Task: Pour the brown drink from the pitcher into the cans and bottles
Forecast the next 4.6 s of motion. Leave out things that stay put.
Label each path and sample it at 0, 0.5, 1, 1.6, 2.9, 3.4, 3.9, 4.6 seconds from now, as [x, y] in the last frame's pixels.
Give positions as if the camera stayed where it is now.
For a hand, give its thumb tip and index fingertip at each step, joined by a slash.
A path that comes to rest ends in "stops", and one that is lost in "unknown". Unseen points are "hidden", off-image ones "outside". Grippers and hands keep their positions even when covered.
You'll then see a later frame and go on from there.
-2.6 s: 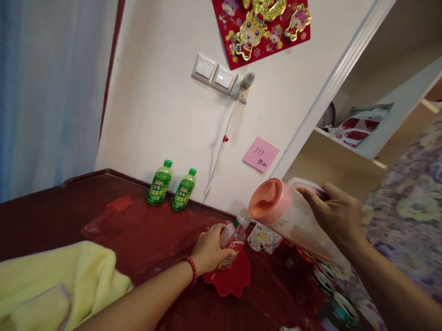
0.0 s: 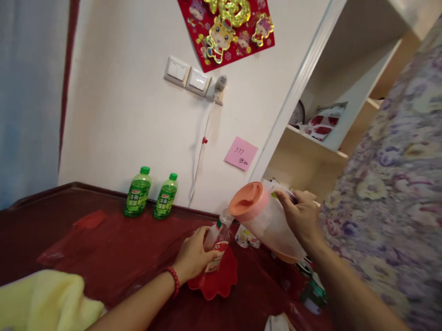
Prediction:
clear pitcher with orange lid: [267, 221] [276, 246] [276, 255] [280, 258] stops
white bottle cap: hidden outside outside outside outside [233, 210] [227, 214] [227, 214]
left hand: [215, 253]/[213, 232] [217, 248]/[212, 229] [219, 245]/[212, 227] [220, 244]/[212, 226] [220, 246]/[214, 229] [216, 250]/[213, 230] [213, 255]/[213, 232] [213, 256]/[213, 234]
right hand: [276, 190]/[293, 209] [306, 229]/[299, 245] [310, 247]/[298, 260] [314, 257]/[296, 259] outside [232, 214]/[227, 203] [224, 215]/[221, 208] [226, 212]/[226, 216]

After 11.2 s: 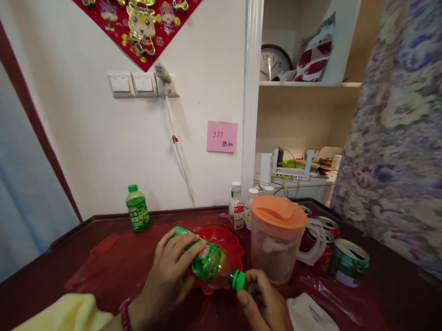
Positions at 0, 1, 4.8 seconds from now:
green plastic bottle: [206, 260] [205, 260] [211, 237]
left hand: [186, 262]/[205, 246] [187, 264]/[207, 246] [211, 252]/[212, 228]
right hand: [241, 289]/[242, 290] [239, 290]/[237, 281] unknown

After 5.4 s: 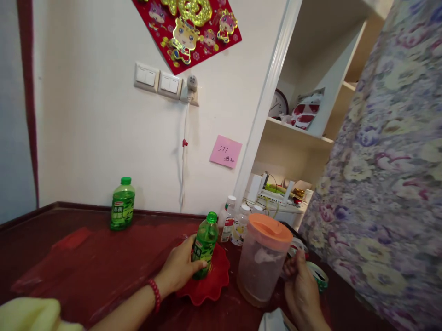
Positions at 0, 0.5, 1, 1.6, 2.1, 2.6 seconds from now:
clear pitcher with orange lid: [264, 259] [266, 245] [257, 236] [253, 227] [251, 224] [250, 220]
left hand: [203, 263]/[205, 237] [201, 269]/[204, 242] [201, 271]/[204, 244] [204, 270]/[204, 244] stops
right hand: [298, 249]/[294, 266] [292, 218]/[287, 224] [274, 196]/[282, 216] [261, 188]/[274, 206] [255, 188]/[268, 204] [251, 186]/[270, 200]

